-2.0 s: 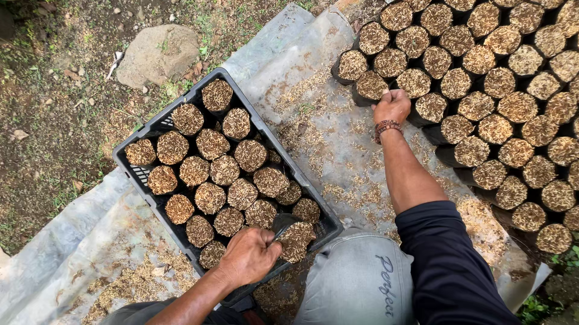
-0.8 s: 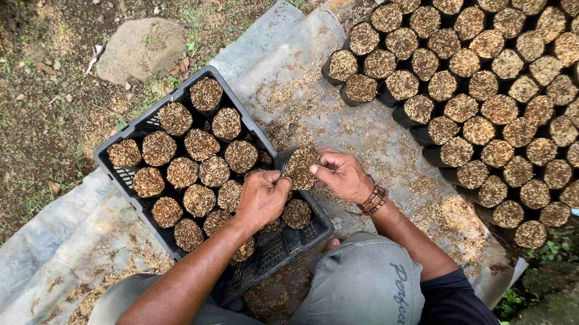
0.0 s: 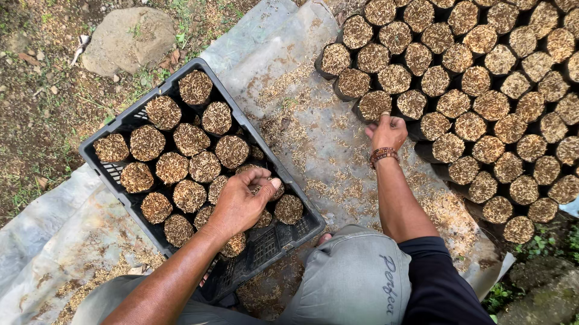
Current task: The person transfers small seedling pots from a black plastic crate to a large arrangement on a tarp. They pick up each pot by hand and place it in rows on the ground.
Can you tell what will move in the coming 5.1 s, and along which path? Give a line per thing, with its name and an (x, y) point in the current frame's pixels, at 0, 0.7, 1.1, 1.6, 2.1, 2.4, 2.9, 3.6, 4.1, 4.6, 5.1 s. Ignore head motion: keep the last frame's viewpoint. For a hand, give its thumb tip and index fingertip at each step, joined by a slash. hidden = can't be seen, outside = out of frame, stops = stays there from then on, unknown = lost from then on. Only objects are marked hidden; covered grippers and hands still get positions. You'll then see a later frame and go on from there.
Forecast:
black seedling pot with husk soil: (251, 181) (251, 181) (251, 181) (246, 184) (250, 183) (292, 184) (397, 130) (400, 123) stops
black seedling pot with husk soil: (204, 167) (204, 167) hidden hidden hidden hidden (263, 160) (310, 208) (374, 162) (409, 165) (418, 155)
left hand: (278, 184)/(270, 179) (213, 181)/(199, 166) (201, 169)/(194, 153) (196, 162)/(193, 152) (219, 153)/(214, 164) (225, 155)/(221, 159) (237, 165)/(233, 182) (290, 208)/(284, 222) (360, 161)/(352, 170) (416, 192)/(402, 186) (292, 209)/(289, 205)
right hand: (384, 113)/(383, 118) (356, 116)/(364, 119) (252, 180)/(252, 176) (250, 185)/(260, 183) (268, 181)/(265, 181) (311, 189)/(307, 182) (413, 144)/(410, 141) (408, 134)/(409, 132) (398, 165)/(393, 165) (425, 179)/(425, 178) (421, 161)/(427, 170)

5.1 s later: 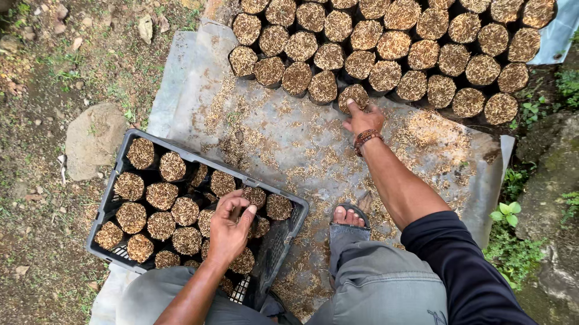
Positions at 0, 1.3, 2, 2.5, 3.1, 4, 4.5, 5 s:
black seedling pot with husk soil: hidden (239, 233) (376, 120) (374, 106) stops
black seedling pot with husk soil: (207, 222) hidden (202, 197) (224, 192) (317, 163) (401, 114) stops
left hand: (254, 208)/(251, 206) (200, 216)/(207, 211) (177, 198)/(182, 200) (199, 192)/(203, 198) (292, 157)/(292, 163) (317, 200)/(307, 189) (263, 197)/(256, 190) (223, 208)/(230, 202)
right hand: (354, 102)/(367, 106) (257, 220)/(267, 221) (386, 134)/(383, 138) (366, 116)/(369, 122) (358, 148)/(356, 151) (417, 124)/(419, 129) (398, 118)/(416, 121) (294, 188)/(298, 189)

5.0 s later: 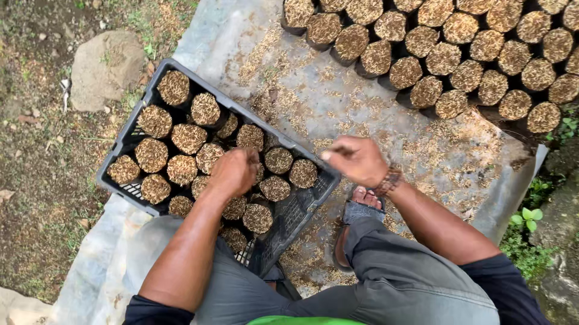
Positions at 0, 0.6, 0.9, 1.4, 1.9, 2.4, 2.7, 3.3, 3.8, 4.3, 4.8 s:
black seedling pot with husk soil: (257, 218) (262, 217) (311, 178) (471, 123) (477, 102) (487, 99) stops
black seedling pot with husk soil: hidden hidden hidden (290, 190) (322, 169) (392, 147) (423, 145) (512, 114) (502, 117) stops
black seedling pot with husk soil: (205, 109) (205, 109) (205, 109) (205, 109) (205, 109) (205, 109) (205, 109) (205, 109) (205, 109) (196, 118) (207, 115)
left hand: (248, 166)/(255, 161) (226, 194)/(226, 191) (229, 193)/(227, 192) (255, 178)/(257, 180) (282, 165)/(282, 168) (360, 136)/(353, 140) (394, 150)/(387, 131) (317, 180)/(313, 169) (258, 155)/(250, 141) (182, 146)/(177, 144) (180, 172)/(170, 169)
right hand: (328, 157)/(331, 159) (278, 206)/(289, 204) (336, 176)/(347, 179) (479, 134)/(476, 142) (472, 110)/(479, 120) (381, 161)/(387, 168) (428, 159)/(419, 162) (499, 122)/(494, 128) (396, 125)/(394, 128) (212, 130)/(229, 145) (232, 112)/(232, 122)

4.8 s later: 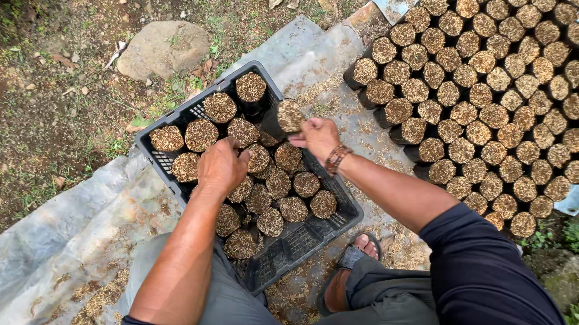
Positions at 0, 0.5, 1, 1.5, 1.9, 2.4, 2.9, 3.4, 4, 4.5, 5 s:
black seedling pot with husk soil: (285, 118) (351, 87) (327, 81) (321, 91) (307, 81) (330, 68) (342, 95) (351, 89) (349, 83) (358, 82) (358, 82)
black seedling pot with husk soil: (227, 153) (227, 153) (227, 153) (227, 153) (227, 153) (227, 153) (227, 153) (227, 153) (227, 153) (260, 155) (325, 132)
left hand: (250, 154)/(236, 147) (252, 176)/(234, 164) (264, 168)/(243, 158) (268, 169)/(246, 157) (275, 173)/(256, 157) (271, 174)/(252, 162) (277, 172)/(259, 158) (283, 174)/(267, 158) (274, 168)/(258, 153) (236, 136)/(223, 130) (244, 139)/(235, 144)
right hand: (304, 126)/(303, 134) (364, 94)/(361, 100) (337, 88)/(336, 92) (329, 97)/(332, 101) (314, 90)/(317, 96) (337, 72)/(334, 77) (353, 96)/(353, 103) (357, 91)/(357, 95) (337, 87)/(358, 89) (276, 150)/(289, 155) (343, 134)/(351, 140)

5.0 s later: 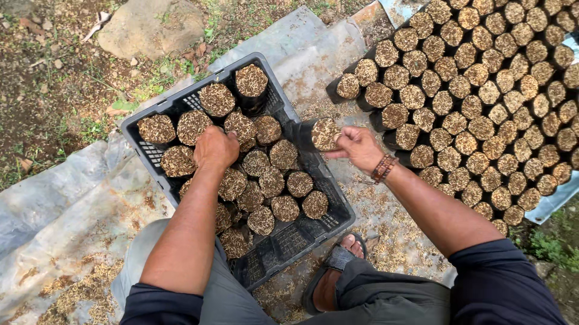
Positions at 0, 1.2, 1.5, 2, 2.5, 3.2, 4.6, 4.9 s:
black seedling pot with husk soil: (318, 135) (359, 106) (361, 108) (364, 110) stops
black seedling pot with husk soil: (241, 127) (240, 134) (240, 134) (240, 134) (273, 128) (379, 135) stops
left hand: (233, 134)/(222, 138) (229, 138)/(225, 142) (230, 141)/(226, 144) (230, 139)/(227, 142) (254, 132)/(252, 142) (285, 134)/(274, 133) (281, 141)/(266, 136) (273, 138)/(260, 133)
right hand: (334, 137)/(341, 144) (347, 119)/(352, 113) (340, 104)/(327, 90) (335, 104)/(328, 91) (294, 129)/(298, 138) (389, 144)/(388, 150) (374, 137)/(407, 111) (374, 119)/(397, 104)

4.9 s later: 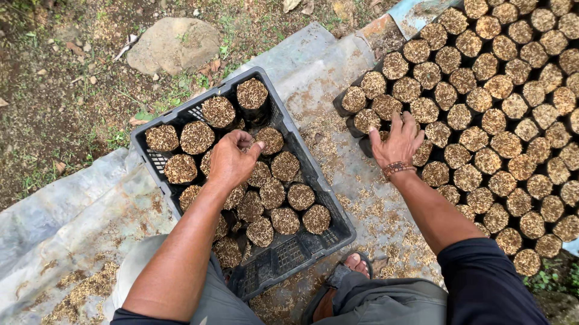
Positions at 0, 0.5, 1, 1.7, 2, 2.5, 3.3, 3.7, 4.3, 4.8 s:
black seedling pot with husk soil: (252, 95) (249, 89) (337, 140) (397, 159) (397, 162) (394, 157) (400, 162) stops
black seedling pot with husk soil: (218, 111) (218, 111) (217, 108) (223, 109) (222, 108) (220, 107) (272, 109) (351, 179) (429, 189) (424, 185)
left hand: (260, 143)/(248, 139) (238, 134)/(238, 142) (223, 120)/(228, 129) (225, 121)/(231, 128) (228, 119)/(233, 126) (225, 121)/(235, 127) (263, 138)/(271, 148) (330, 193)/(323, 207) (326, 188)/(318, 186) (318, 182)/(312, 179)
right hand: (368, 123)/(392, 107) (252, 96)/(253, 115) (355, 155)/(353, 164) (392, 168)/(389, 169) (393, 171)/(380, 172) (386, 162)/(377, 163) (369, 169)/(367, 167) (357, 191)/(353, 197) (432, 201)/(428, 205) (430, 196)/(431, 200)

